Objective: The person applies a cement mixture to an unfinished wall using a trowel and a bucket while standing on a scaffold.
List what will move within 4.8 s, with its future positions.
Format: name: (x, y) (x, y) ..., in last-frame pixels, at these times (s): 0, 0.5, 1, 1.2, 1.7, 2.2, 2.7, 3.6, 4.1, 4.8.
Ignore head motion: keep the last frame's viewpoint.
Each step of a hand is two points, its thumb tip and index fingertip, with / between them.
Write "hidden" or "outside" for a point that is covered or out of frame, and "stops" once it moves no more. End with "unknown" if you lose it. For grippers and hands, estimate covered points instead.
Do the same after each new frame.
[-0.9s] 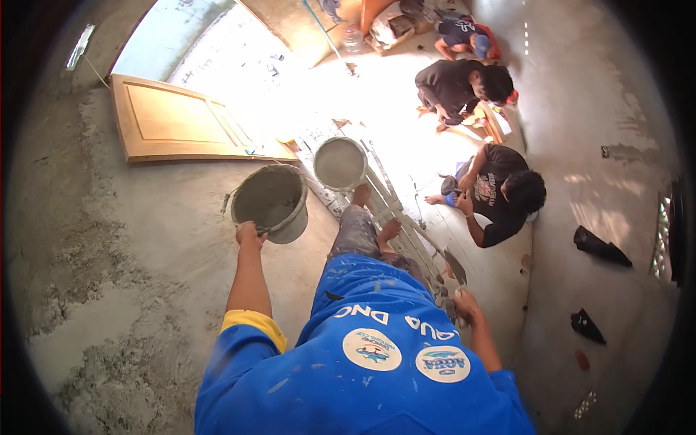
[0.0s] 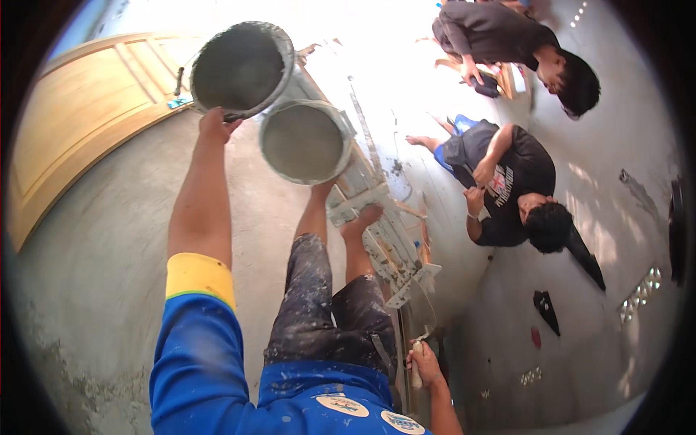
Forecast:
dark, nearly empty bucket: (241, 70) (267, 86) stops
bucket full of cement mix: (306, 142) (306, 142) (306, 142) (306, 142) (312, 145) (339, 176) (398, 238) (403, 274) stops
metal trowel with pale handle: (422, 321) (424, 306) (410, 305) (400, 309) (393, 305) (401, 327) (336, 353) (293, 324) (358, 326) (364, 355)
left hand: (220, 106)/(221, 106) (214, 100)/(210, 107) (303, 124)/(286, 117) (352, 129)/(341, 126) (290, 154)/(286, 168) (322, 183)/(320, 192) (389, 269)/(378, 262) (395, 273)/(397, 260) (323, 183)/(313, 157) (287, 232)/(301, 210)
right hand: (411, 352)/(411, 344) (410, 340)/(410, 331) (397, 333)/(397, 326) (388, 336)/(387, 328) (377, 331)/(376, 323) (383, 349)/(381, 344) (321, 359)/(315, 357) (276, 341)/(268, 334) (337, 333)/(331, 335) (337, 363)/(335, 359)

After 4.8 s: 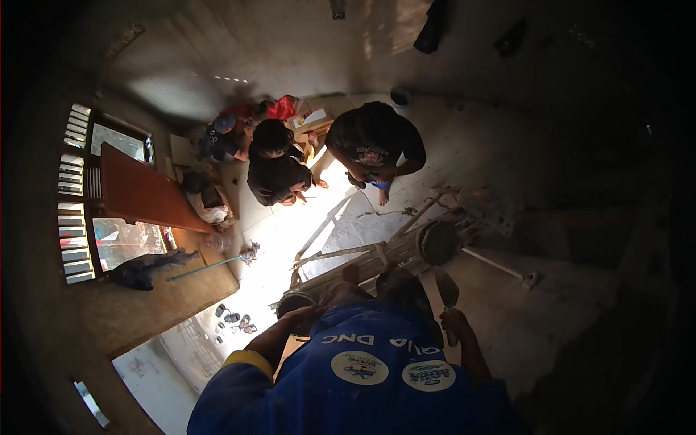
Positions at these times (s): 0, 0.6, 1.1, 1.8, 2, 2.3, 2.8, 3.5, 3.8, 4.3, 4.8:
metal trowel with pale handle: (448, 294) (446, 303) (438, 308) (438, 303) (439, 302) (439, 303) (432, 305) stops
left hand: (322, 319)/(325, 311) (321, 300)/(323, 299) (317, 304)/(321, 301) (317, 311)/(318, 306) (317, 315)/(319, 307) (318, 320)/(320, 312) (314, 336)/(325, 322) (311, 334)/(327, 315) (311, 335)/(327, 314) stops
right hand: (442, 316)/(444, 316) (443, 320)/(440, 324) (435, 326)/(434, 334) (440, 322)/(438, 330) (440, 322)/(439, 330) (439, 322)/(437, 330) (435, 322)/(434, 329) (434, 318)/(432, 323) stops

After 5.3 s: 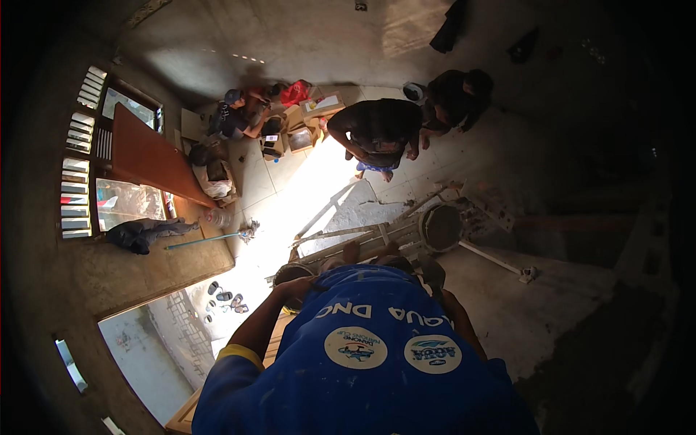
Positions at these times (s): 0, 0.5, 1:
left hand: (316, 300)/(328, 279) (300, 325)/(300, 317) (308, 338)/(311, 329)
right hand: (436, 292)/(431, 298) (438, 295)/(438, 298) (438, 285)/(439, 281)

